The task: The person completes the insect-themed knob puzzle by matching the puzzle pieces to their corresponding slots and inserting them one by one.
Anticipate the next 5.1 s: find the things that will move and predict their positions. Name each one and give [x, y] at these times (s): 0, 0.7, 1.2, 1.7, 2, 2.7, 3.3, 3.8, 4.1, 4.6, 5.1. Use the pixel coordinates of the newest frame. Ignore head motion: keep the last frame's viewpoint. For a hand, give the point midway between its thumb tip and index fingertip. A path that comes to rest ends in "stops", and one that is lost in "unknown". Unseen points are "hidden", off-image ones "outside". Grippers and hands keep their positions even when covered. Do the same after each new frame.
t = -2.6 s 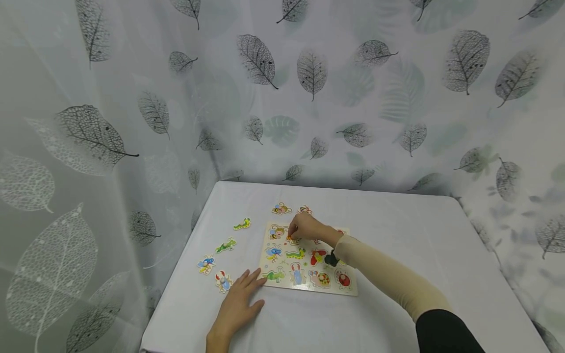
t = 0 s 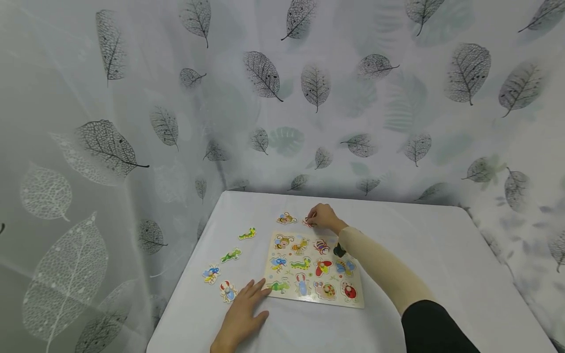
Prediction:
red spider puzzle piece: [308, 222] [309, 222] [308, 223] [314, 223] [318, 234] [321, 246] stops
right hand: [311, 220] [312, 219] [309, 222] [316, 222] [320, 231] [323, 246] [323, 246] [335, 247] [350, 263] [358, 286] [357, 286]

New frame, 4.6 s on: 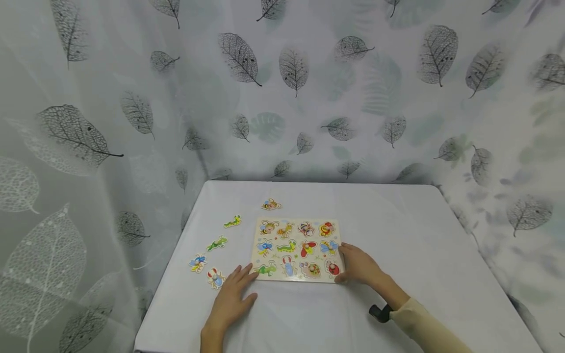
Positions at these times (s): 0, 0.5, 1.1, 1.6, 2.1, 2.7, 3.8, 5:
blue stag beetle puzzle piece: [215, 278] [215, 278] [217, 278] [217, 279] [234, 264] [285, 262] [289, 266] [288, 266]
left hand: [259, 284] [229, 278] [218, 278] [218, 279] [237, 264] [285, 258] [291, 266] [287, 263]

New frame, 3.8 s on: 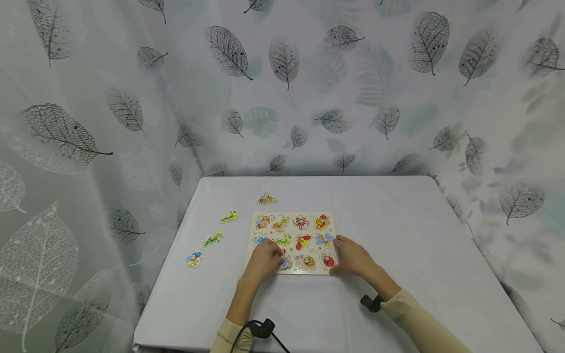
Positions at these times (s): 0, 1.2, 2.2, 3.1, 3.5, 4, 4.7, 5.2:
blue dragonfly puzzle piece: [193, 259] [193, 259] [193, 256] [194, 257] [201, 248] [227, 238] [259, 241] [260, 241]
left hand: [286, 260] [282, 257] [197, 256] [194, 257] [202, 248] [228, 238] [258, 238] [263, 240]

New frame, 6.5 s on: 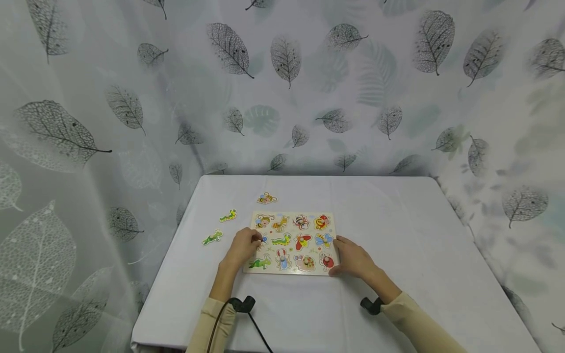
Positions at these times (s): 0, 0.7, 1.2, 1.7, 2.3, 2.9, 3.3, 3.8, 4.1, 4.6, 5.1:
green grasshopper puzzle piece: [213, 237] [213, 237] [215, 236] [215, 236] [217, 235] [233, 237] [251, 245] [261, 258] stops
left hand: [264, 242] [224, 233] [215, 236] [215, 236] [217, 236] [235, 238] [251, 246] [264, 258] stops

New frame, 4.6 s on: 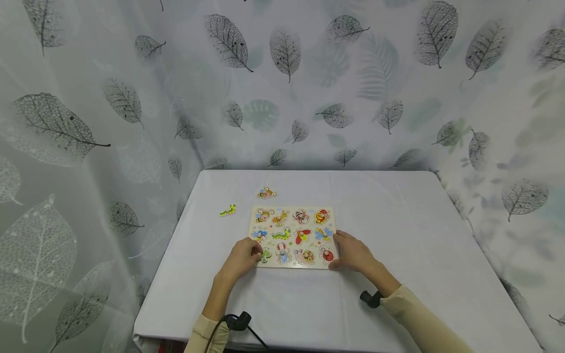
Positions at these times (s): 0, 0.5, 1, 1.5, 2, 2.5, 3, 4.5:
yellow-green caterpillar puzzle piece: [229, 211] [229, 211] [229, 211] [229, 211] [229, 211] [229, 211] [232, 213] [274, 225]
left hand: [264, 256] [264, 257] [264, 259] [253, 239] [229, 212] [229, 212] [231, 213] [274, 226]

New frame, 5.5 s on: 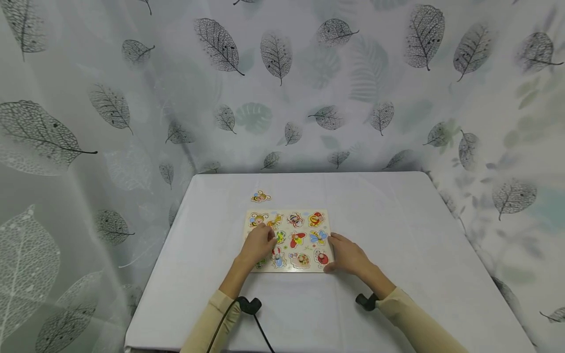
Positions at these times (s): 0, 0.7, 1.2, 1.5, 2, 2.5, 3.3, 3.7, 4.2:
left hand: [277, 240] [278, 240] [278, 239] [278, 239] [266, 222] [260, 200] stops

